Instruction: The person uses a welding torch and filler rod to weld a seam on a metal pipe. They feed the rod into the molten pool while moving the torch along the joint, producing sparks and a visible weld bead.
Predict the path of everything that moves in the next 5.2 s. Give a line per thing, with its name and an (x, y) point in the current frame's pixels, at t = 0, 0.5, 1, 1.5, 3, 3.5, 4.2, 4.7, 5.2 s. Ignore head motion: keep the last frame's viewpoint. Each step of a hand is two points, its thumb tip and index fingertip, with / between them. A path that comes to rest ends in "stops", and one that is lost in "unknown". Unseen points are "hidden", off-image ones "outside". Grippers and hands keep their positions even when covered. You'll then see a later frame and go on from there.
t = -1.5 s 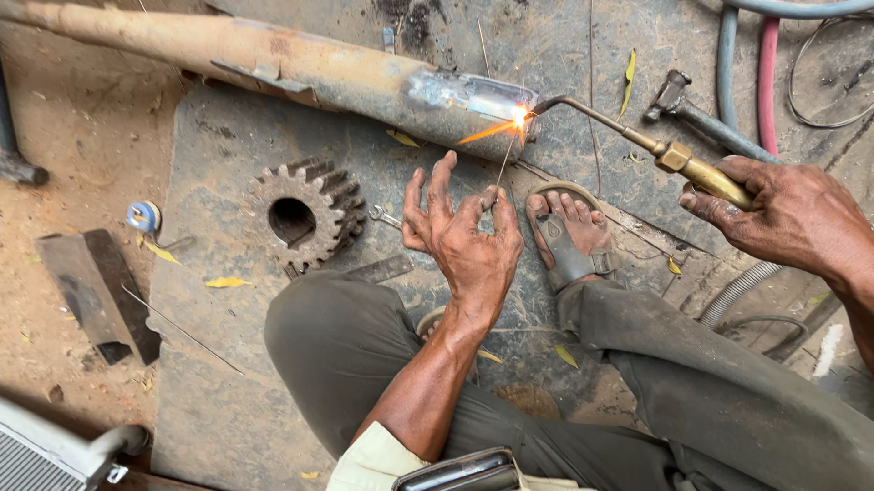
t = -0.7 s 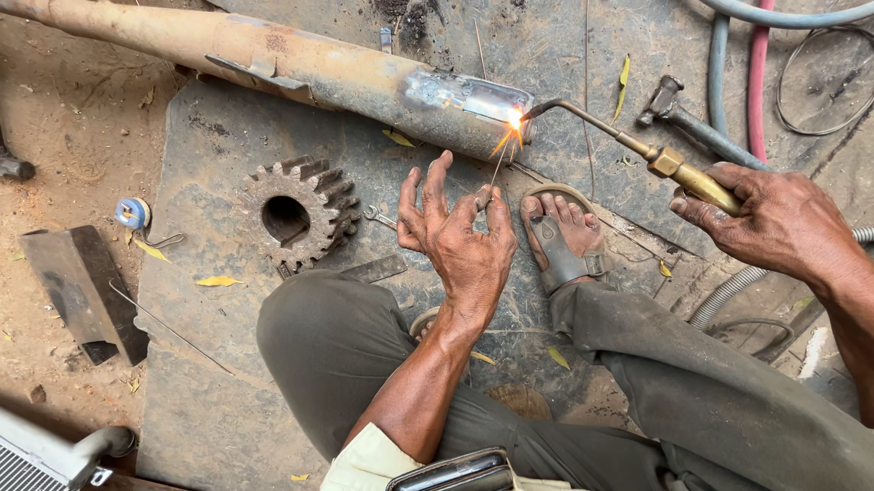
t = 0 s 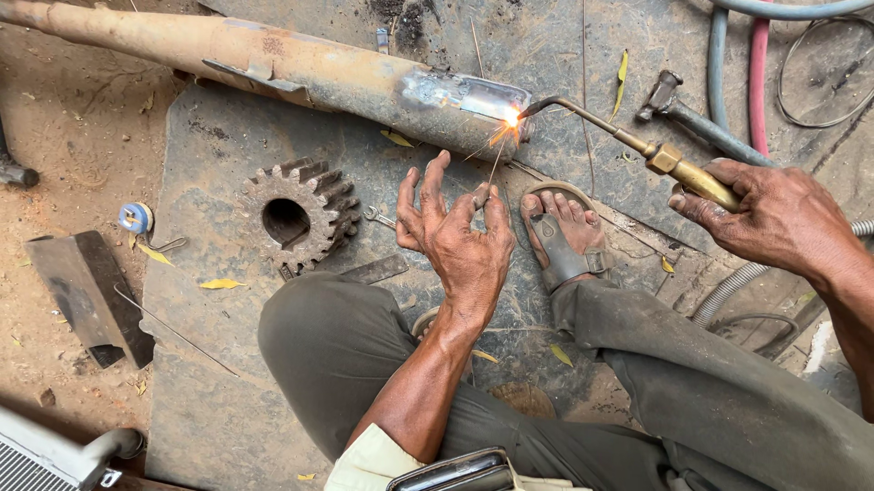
brass welding torch: (662, 158) (644, 214) (609, 219) stops
short filler rod: (498, 157) (490, 155) (477, 159) (478, 163) (476, 157) stops
left hand: (497, 201)/(493, 199) (488, 198)/(477, 192) (470, 192)/(462, 185) (475, 193)/(468, 188) (472, 191)/(465, 185) stops
right hand: (680, 212)/(706, 196) (619, 230)/(634, 227) (596, 246)/(608, 237) (598, 250)/(610, 244) (600, 249)/(613, 238) stops

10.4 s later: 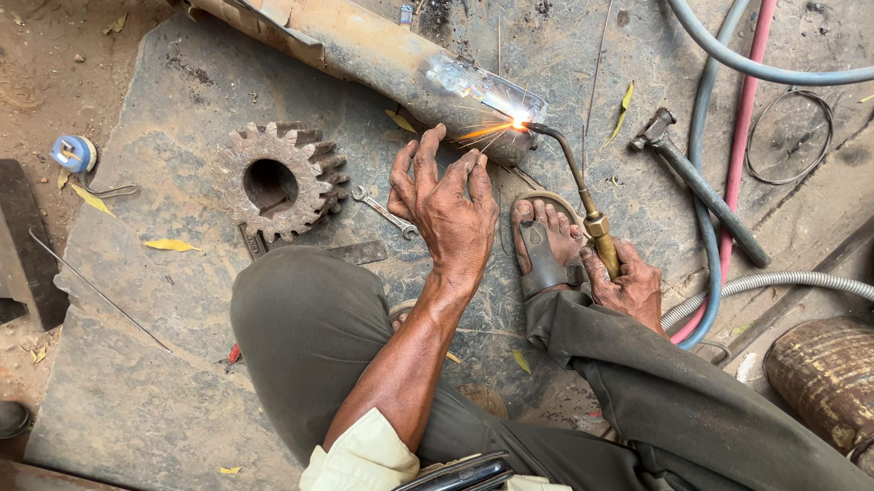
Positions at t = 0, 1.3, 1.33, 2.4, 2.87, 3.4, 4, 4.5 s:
brass welding torch: (595, 225) (759, 252) (761, 254) (620, 251) (589, 253) stops
left hand: (485, 169)/(478, 158) (561, 222)/(570, 210) (555, 230)/(564, 218) (391, 212)/(389, 198) (351, 240)/(339, 229) (351, 234)/(339, 227) stops
right hand: (584, 256)/(598, 245) (700, 289)/(732, 272) (701, 292)/(732, 274) (604, 294)/(615, 281) (584, 296)/(588, 276) stops

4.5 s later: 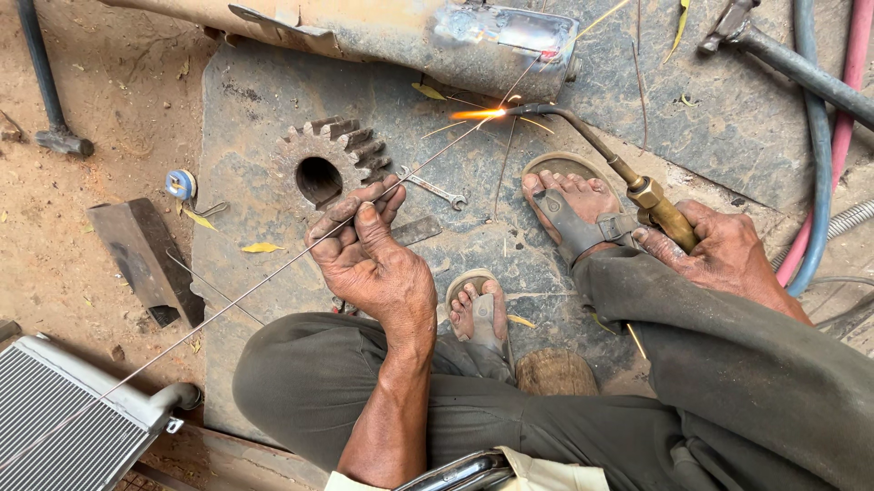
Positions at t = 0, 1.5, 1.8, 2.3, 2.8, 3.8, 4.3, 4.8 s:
brass welding torch: (645, 192) (659, 160) stops
long filler rod: (262, 282) (279, 241) (289, 227) (288, 222) (286, 206) (283, 192) stops
left hand: (371, 210)/(354, 205) (393, 172)/(381, 167) (382, 172)/(372, 167) (377, 174)/(368, 167) (367, 166)/(360, 161) (365, 154)/(358, 152) stops
right hand: (641, 243)/(654, 223) (645, 201)/(661, 197) (640, 204)/(657, 196) (636, 197)/(654, 187) stops

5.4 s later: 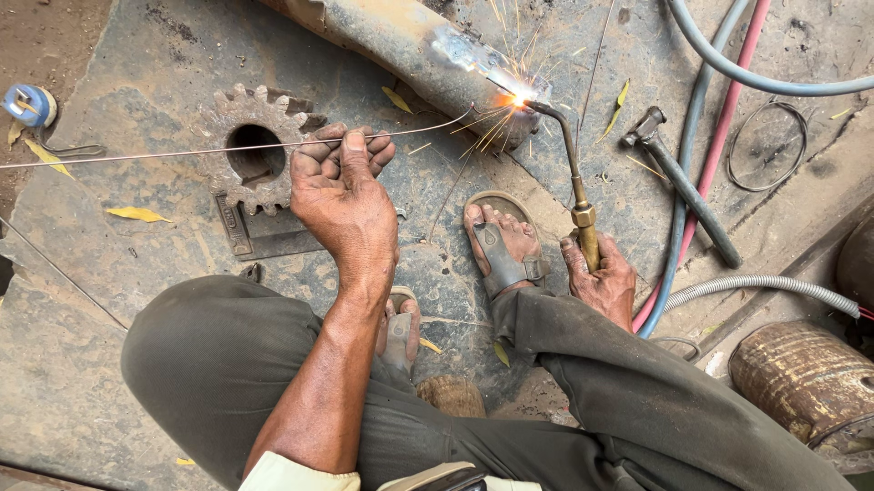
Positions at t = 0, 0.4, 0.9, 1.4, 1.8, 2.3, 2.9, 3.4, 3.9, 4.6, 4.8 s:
long filler rod: (239, 149) (238, 149) (235, 148) (233, 147) (230, 147) (228, 145) (229, 144) (227, 144) stops

